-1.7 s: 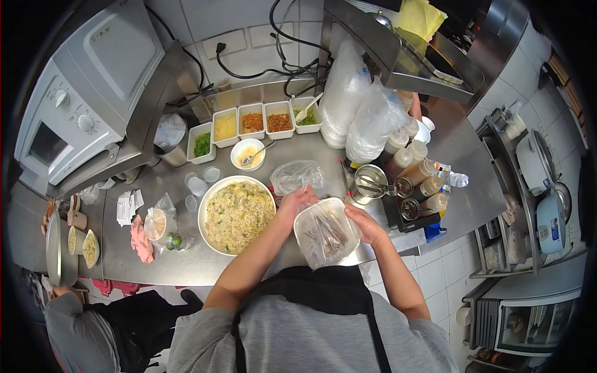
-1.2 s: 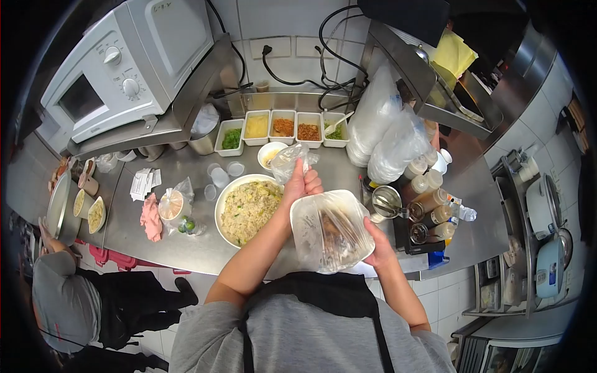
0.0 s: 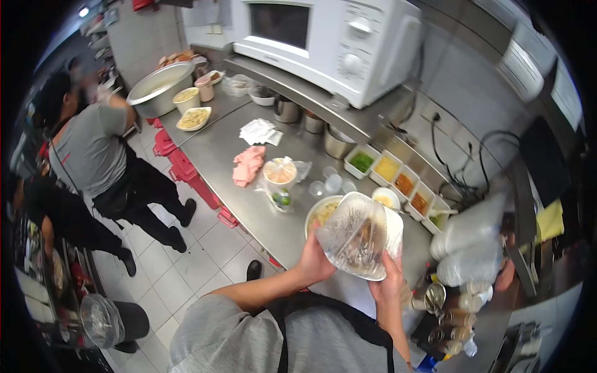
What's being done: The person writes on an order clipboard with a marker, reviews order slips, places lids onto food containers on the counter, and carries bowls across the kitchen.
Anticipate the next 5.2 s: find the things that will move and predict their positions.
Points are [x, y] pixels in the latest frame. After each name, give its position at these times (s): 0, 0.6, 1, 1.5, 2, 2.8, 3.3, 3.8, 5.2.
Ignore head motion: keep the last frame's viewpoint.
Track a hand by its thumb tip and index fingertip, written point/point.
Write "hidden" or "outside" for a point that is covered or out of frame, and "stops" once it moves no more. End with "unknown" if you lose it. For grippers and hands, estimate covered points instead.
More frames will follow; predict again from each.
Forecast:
white square food tray with plastic wrap: [361, 237] [223, 129] [241, 75] [259, 62] [267, 65] [271, 67] [250, 59] stops
square white bowl of fried rice: [194, 118] [194, 118] [194, 118] [194, 118] [194, 118] [194, 118] [194, 118] [197, 126] [202, 149]
left hand: [321, 226]/[350, 221] [202, 128]/[217, 128] [225, 73]/[235, 77] [250, 56]/[246, 59] [271, 67]/[266, 56] [274, 64]/[271, 56] [178, 109]/[174, 107] [182, 130]/[185, 136] [184, 152]/[189, 156]
right hand: [384, 251]/[389, 231] [249, 134]/[258, 130] [282, 126]/[284, 129] [306, 145]/[302, 147] [309, 158]/[303, 160] [302, 149]/[296, 150] [308, 168]/[304, 167] [233, 180]/[237, 175] [244, 158]/[248, 148]

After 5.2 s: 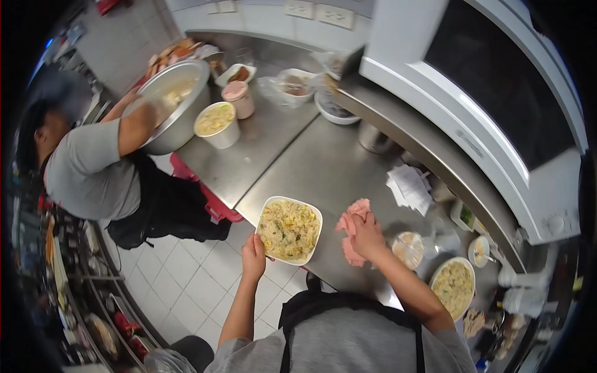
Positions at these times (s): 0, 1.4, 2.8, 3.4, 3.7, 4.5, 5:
square white bowl of fried rice: [289, 230] [308, 210] [355, 193] stops
round white tub of fried rice: [216, 123] [216, 123] [259, 181] [354, 279] [389, 299] [410, 317] [411, 319]
pink cloth: [354, 230] [339, 213] [380, 269] [395, 288] [445, 334] [483, 318] [480, 326]
brown cloth: [474, 323] [474, 323] [474, 323] [474, 323] [474, 323] [474, 323] [471, 341]
left hand: [258, 235]/[265, 235] [276, 213]/[282, 222] [244, 193]/[242, 177] [338, 287]/[342, 260] [376, 312]/[379, 285] [399, 332]/[401, 307] [402, 332]/[402, 307]
right hand: [354, 233]/[355, 216] [335, 230]/[331, 208] [388, 287]/[385, 278] [393, 311]/[395, 301] [441, 339]/[444, 331] [474, 324]/[477, 321] [467, 334]/[476, 327]

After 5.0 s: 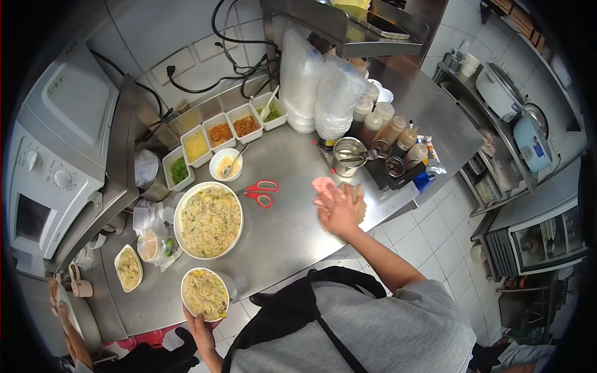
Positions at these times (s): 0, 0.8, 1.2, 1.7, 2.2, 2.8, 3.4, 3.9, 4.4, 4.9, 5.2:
round white tub of fried rice: [206, 295] [235, 285] [242, 276] [245, 272] [286, 222] stops
pink cloth: [324, 188] [413, 200] [347, 194] [371, 207] [364, 201] stops
brown cloth: [353, 200] hidden hidden hidden [383, 201] stops
left hand: [201, 314]/[185, 298] [224, 306]/[209, 284] [231, 297]/[217, 275] [234, 292]/[222, 271] [268, 255]/[245, 234] [295, 255]/[250, 217] [270, 198]/[276, 185] unknown
right hand: [324, 211]/[322, 195] [414, 200]/[415, 191] [348, 202]/[346, 190] [369, 204]/[366, 190] [321, 233]/[323, 201] [311, 212]/[311, 185] [288, 179]/[280, 169] [315, 174]/[301, 171] [363, 193]/[347, 191] [349, 272]/[344, 181] [306, 245]/[341, 183]

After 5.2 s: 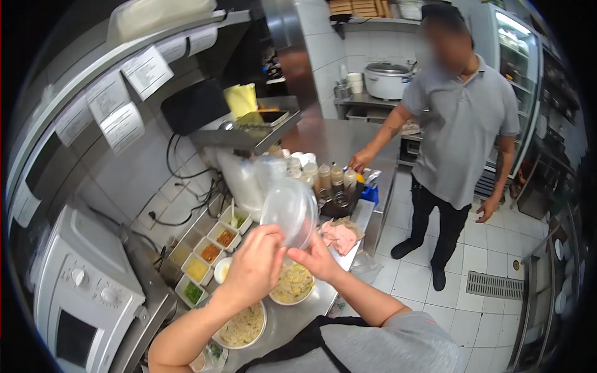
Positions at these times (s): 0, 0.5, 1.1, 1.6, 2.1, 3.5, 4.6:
clear round plastic lid: [293, 214] [309, 204] [350, 233] [336, 281] [304, 280] [288, 282] [284, 284]
clear round plastic lid: [285, 213] [121, 38] hidden hidden hidden hidden hidden
left hand: [279, 252]/[278, 242] [77, 97]/[64, 71] [76, 64]/[79, 61] [251, 262]/[255, 256] [167, 177]/[142, 155] [256, 277]/[269, 273] [266, 271]/[268, 273]
right hand: [291, 252]/[290, 215] [335, 213]/[332, 199] [362, 219]/[351, 213] [333, 275]/[325, 273] [314, 266]/[307, 264] [301, 264]/[297, 258] [279, 264]/[286, 265]

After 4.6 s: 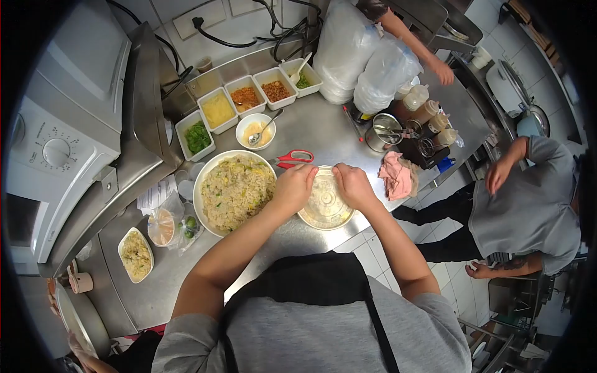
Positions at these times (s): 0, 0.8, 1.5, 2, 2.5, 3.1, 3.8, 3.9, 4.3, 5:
round white tub of fried rice: [326, 199] [326, 199] [342, 209] [351, 215] [349, 202] stops
clear round plastic lid: [326, 197] [329, 199] [343, 207] [353, 214] [355, 217] [357, 215] [361, 209] [366, 207] [384, 211] [378, 205]
left hand: [317, 169]/[314, 171] [334, 194]/[331, 168] [338, 192]/[330, 177] [338, 176]/[334, 185] [337, 190]/[330, 200] [329, 194]/[325, 201] [347, 188]/[336, 189] [356, 185]/[345, 185] [381, 180]/[370, 178] [388, 169]/[387, 159]
right hand: [335, 169]/[339, 174] [346, 165]/[342, 158] [360, 191]/[349, 187] [361, 177]/[362, 185] [363, 174]/[359, 183] [343, 176]/[339, 176] [362, 189]/[350, 183] [370, 186]/[360, 182] [403, 182]/[399, 186] [395, 171]/[407, 137]

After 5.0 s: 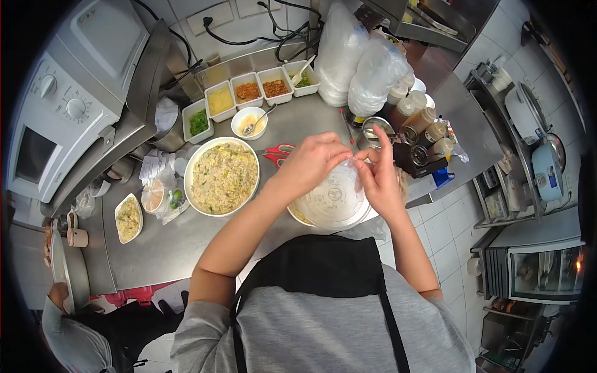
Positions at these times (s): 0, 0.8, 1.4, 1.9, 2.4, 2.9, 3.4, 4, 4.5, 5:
round white tub of fried rice: [314, 201] [314, 201] [314, 201] [314, 201] [314, 201] [314, 201] [314, 201] [314, 201] [312, 189] [316, 188]
clear round plastic lid: [334, 195] [320, 194] [316, 196] [315, 188] [315, 188] [315, 188] [315, 188] [315, 188] [311, 187] [316, 188]
left hand: [348, 159]/[350, 149] [276, 170]/[290, 170] [296, 174]/[298, 170] [313, 174]/[309, 155] [391, 176]/[384, 155] [451, 178]/[454, 187] [448, 183]/[446, 185] [355, 190]/[345, 191] [280, 203]/[288, 202] [273, 203]/[268, 197]
right hand: [358, 163]/[375, 128] [345, 176]/[342, 169] [336, 185]/[327, 162] [341, 165]/[336, 154] [450, 184]/[444, 185] [464, 198]/[464, 202] [454, 245]/[453, 245] [404, 198]/[398, 198] [341, 178]/[342, 179] [327, 169]/[318, 163]

